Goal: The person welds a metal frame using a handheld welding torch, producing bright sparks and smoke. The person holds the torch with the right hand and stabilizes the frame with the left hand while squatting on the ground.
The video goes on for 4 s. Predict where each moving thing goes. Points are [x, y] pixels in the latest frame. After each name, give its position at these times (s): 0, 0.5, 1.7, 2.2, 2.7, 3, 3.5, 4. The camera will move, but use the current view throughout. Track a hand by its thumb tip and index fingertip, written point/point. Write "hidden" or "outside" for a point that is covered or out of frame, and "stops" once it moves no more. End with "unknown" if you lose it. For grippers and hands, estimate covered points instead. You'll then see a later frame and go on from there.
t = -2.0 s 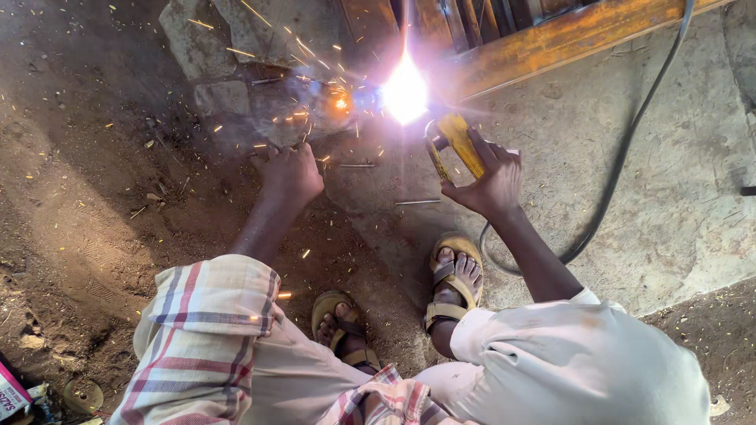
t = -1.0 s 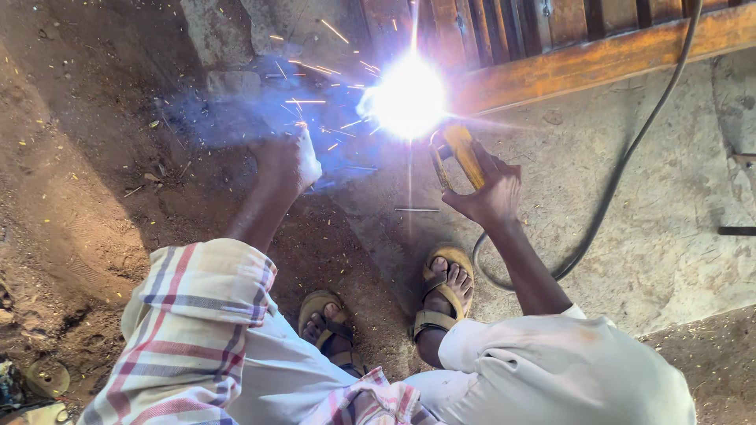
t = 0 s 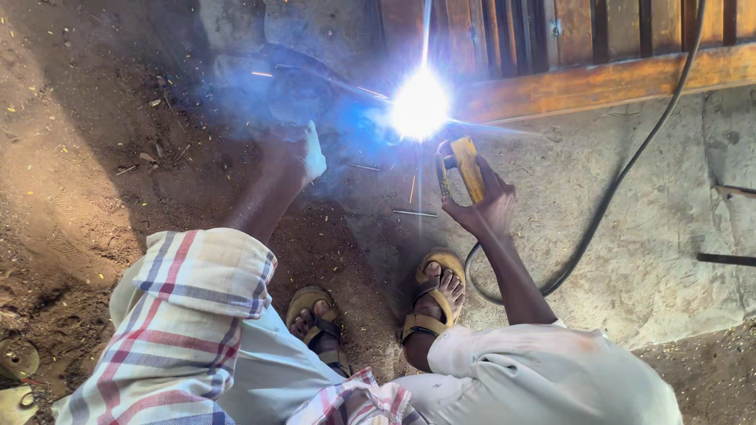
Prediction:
left hand: [313, 155]/[303, 127] [321, 141]/[300, 104] [332, 88]/[286, 48] [334, 90]/[286, 49] [335, 89]/[287, 53] stops

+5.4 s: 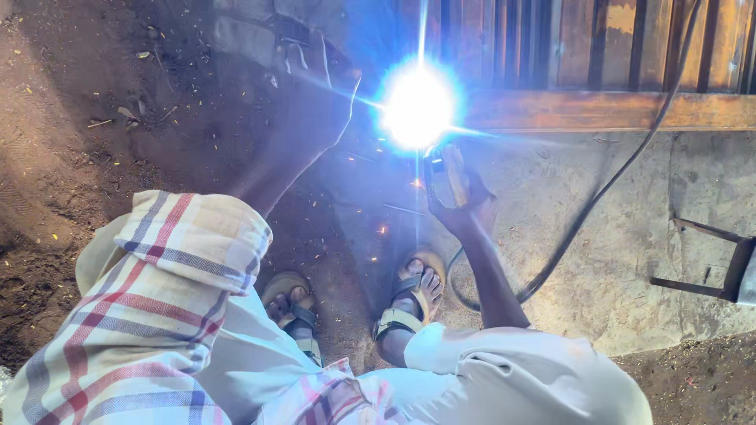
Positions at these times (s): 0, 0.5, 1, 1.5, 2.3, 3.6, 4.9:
yellow welding electrode holder: [450, 174] [447, 169] [447, 174] [444, 171] [441, 177] [435, 177] [449, 183]

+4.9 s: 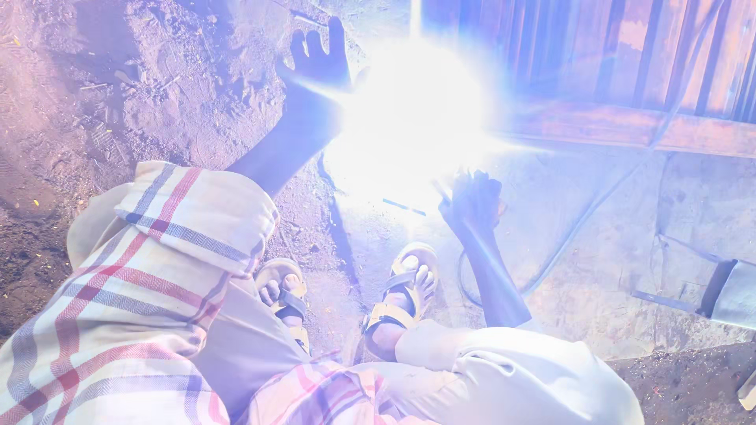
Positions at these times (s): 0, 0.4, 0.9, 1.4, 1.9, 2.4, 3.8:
right hand: [442, 196]/[465, 169] [447, 198]/[458, 158] [444, 200]/[453, 156] [444, 195]/[456, 153] [445, 197]/[457, 154] [449, 192]/[454, 156] [453, 188]/[459, 151]

